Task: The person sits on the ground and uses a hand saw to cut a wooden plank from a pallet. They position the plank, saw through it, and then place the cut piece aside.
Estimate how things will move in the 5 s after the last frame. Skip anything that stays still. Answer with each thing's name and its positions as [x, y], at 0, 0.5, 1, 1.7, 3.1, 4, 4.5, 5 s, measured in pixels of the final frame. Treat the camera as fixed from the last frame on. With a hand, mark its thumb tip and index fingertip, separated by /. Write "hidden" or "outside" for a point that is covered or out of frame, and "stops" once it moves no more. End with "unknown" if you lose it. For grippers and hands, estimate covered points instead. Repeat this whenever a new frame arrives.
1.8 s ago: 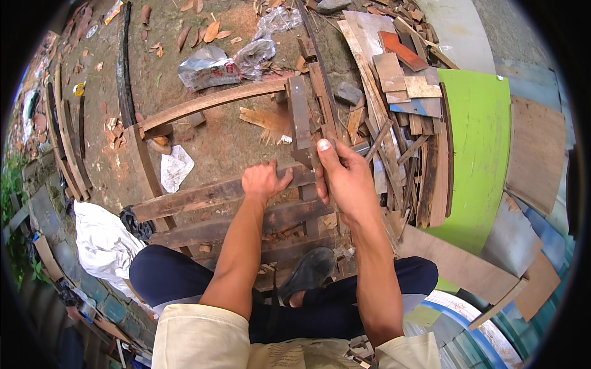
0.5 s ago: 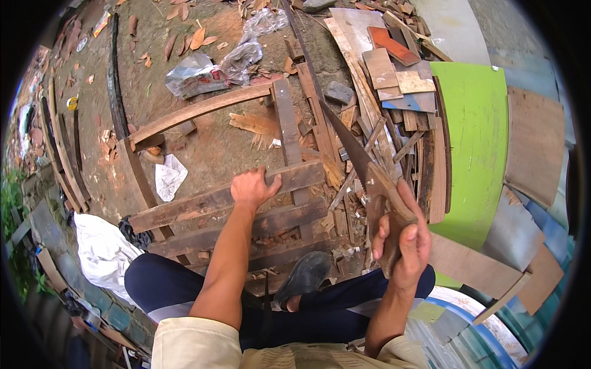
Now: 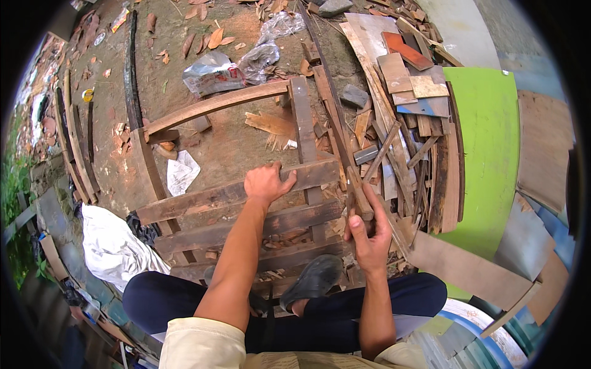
hand saw with wooden handle: [353, 180] [270, 190] [117, 214] [114, 215] [124, 210] [106, 212] [69, 229] [123, 201]
left hand: [294, 173]/[276, 172] [240, 179]/[230, 165] [181, 197]/[151, 207] [172, 205]/[165, 201] [167, 200]/[165, 200] [168, 205]/[165, 204] stops
right hand: [350, 215]/[364, 184] [283, 242]/[304, 193] [102, 213]/[120, 182] [101, 207]/[115, 195] [107, 187]/[114, 194] [95, 193]/[103, 201] [47, 207]/[60, 197] [102, 178]/[115, 175]

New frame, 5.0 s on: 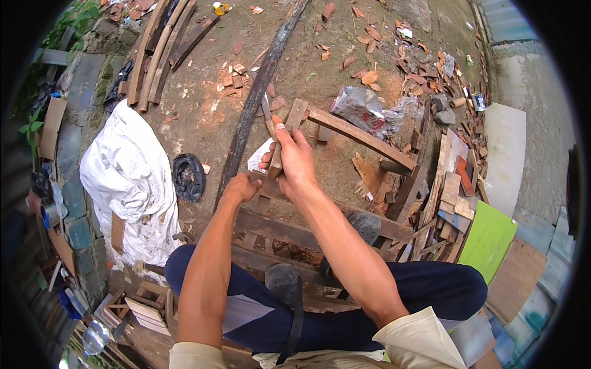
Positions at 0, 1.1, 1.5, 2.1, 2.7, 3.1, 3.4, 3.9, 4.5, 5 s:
hand saw with wooden handle: [275, 161] [319, 148] [370, 163] [287, 155] [304, 154] [460, 182] [460, 225] [440, 218] [424, 212] [418, 214]
left hand: [260, 183]/[250, 177] [258, 183]/[247, 175] [257, 184]/[246, 175] [257, 183]/[246, 176] [253, 182]/[242, 176] [256, 162]/[245, 139] [358, 206]/[342, 180] [370, 229]/[351, 209] [366, 230]/[349, 211] [365, 230]/[347, 211]
right hand: [279, 122]/[276, 127] [361, 106]/[338, 110] [447, 145]/[411, 130] [297, 116]/[290, 124] [315, 100]/[306, 111] [493, 179]/[482, 199] [479, 221]/[472, 232] [461, 208]/[452, 217] [432, 196]/[423, 196] [426, 200]/[417, 201]

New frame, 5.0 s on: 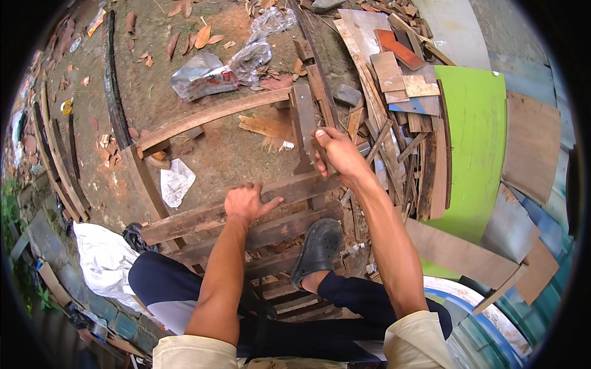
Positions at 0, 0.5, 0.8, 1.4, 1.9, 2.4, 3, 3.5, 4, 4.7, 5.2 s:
hand saw with wooden handle: [320, 155] [317, 161] [324, 159] [403, 153] [352, 150] [405, 139] [427, 256] [412, 299] outside [37, 210] [38, 297]
long brown wooden plank: [242, 206] [242, 206] [242, 206] [242, 206] [242, 206] [242, 206] [260, 207] [263, 204] [203, 188] [103, 265] outside
left hand: [281, 201]/[256, 189] [284, 201]/[259, 191] [283, 199]/[256, 189] [279, 199]/[253, 188] [278, 198]/[252, 188] [282, 197]/[255, 189] [279, 213]/[268, 190] [279, 221]/[264, 189] [226, 199]/[214, 172] [111, 276]/[92, 264] outside/[123, 359]
right hand: [320, 131]/[311, 137] [315, 137]/[310, 142] [323, 135]/[316, 140] [444, 139]/[420, 130] [363, 121]/[348, 127] [469, 122]/[432, 105] [474, 272]/[460, 239] [447, 312]/[438, 280] unknown

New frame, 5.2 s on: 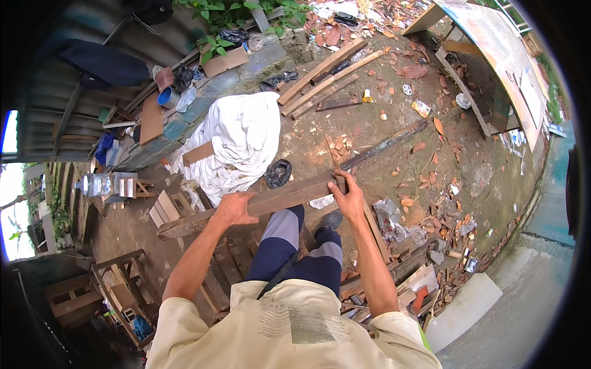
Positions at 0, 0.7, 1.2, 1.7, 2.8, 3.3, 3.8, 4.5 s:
hand saw with wooden handle: [334, 164] [298, 129] [284, 125] [325, 157] [352, 175] [352, 181] [350, 181] [301, 191]
long brown wooden plank: [251, 206] [217, 179] [202, 135] [250, 134] [299, 138] [292, 150] [289, 141] [266, 129]
machete with curved wooden handle: hidden hidden hidden hidden [346, 172] [343, 176] [327, 178] [298, 182]
left hand: [255, 220]/[252, 195] [224, 193]/[223, 171] [200, 151]/[215, 133] [230, 141]/[241, 130] [295, 140]/[307, 132] [287, 149]/[300, 144] [285, 143]/[300, 139] [260, 131]/[279, 129]
right hand: [329, 184]/[337, 173] [288, 133]/[294, 129] [266, 129]/[280, 128] [319, 172]/[316, 175] [329, 186]/[340, 193] [333, 192]/[346, 193] [329, 186]/[345, 190] [272, 187]/[289, 200]

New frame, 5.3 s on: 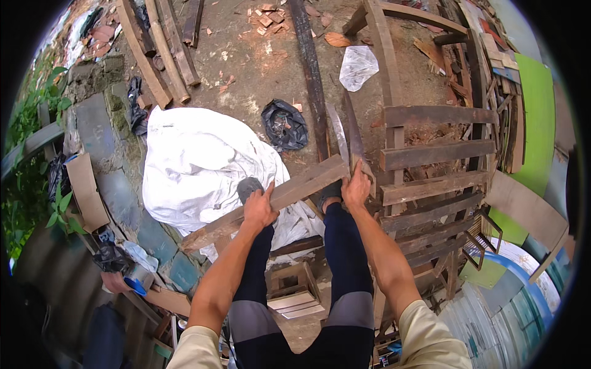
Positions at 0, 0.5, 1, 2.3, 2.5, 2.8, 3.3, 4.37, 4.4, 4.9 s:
hand saw with wooden handle: [356, 137] [355, 117] [333, 109] [326, 141] stops
long brown wooden plank: [266, 203] [260, 179] [263, 174] [259, 236] [255, 256] [275, 265] [279, 273] [277, 238] [278, 235] [288, 242]
machete with curved wooden handle: [341, 138] [336, 121] hidden [339, 132] stops
small slatted wooden stool: [294, 295] [294, 295] [294, 295] [294, 295] [294, 295] [294, 295] [288, 286] [278, 261] [279, 258] [287, 257]
left hand: [275, 217]/[272, 185] [262, 191]/[260, 161] [267, 185]/[270, 158] [262, 244]/[270, 218] [255, 264]/[263, 235] [274, 282]/[268, 254] [278, 286]/[273, 267] [274, 259]/[275, 231] [275, 254]/[277, 227] [284, 256]/[288, 230]
right hand: [344, 184]/[363, 163] [343, 154]/[360, 142] [328, 142]/[342, 127] [332, 227]/[337, 220] [340, 246]/[337, 237] [326, 286]/[325, 281] [298, 296]/[299, 302] [284, 276]/[276, 274] [285, 271]/[277, 269] [290, 268]/[281, 266]

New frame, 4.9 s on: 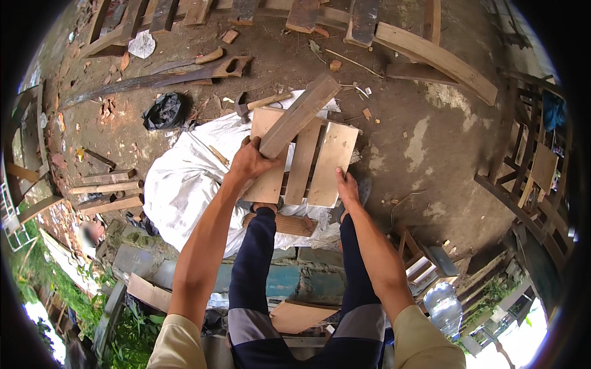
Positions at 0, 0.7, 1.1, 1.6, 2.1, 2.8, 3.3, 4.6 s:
long brown wooden plank: [268, 149] [296, 172] [291, 179] [233, 228] [215, 231] [187, 191] [145, 182] [150, 181]
short dark wooden block: hidden [327, 125] [369, 139] [384, 141] [190, 124] [209, 89] [219, 104] [209, 115]
left hand: [278, 164]/[258, 143] [306, 184]/[284, 166] [305, 182]/[283, 162] [243, 221]/[228, 207] [221, 229]/[204, 213] [200, 193]/[173, 186] [152, 191]/[133, 179] [160, 178]/[133, 168]
right hand: [336, 166]/[338, 176] [318, 145]/[321, 142] [354, 151]/[368, 148] [386, 160]/[403, 135] [205, 139]/[198, 100] [226, 97]/[222, 77] [220, 109]/[217, 93] [198, 85]/[201, 74]

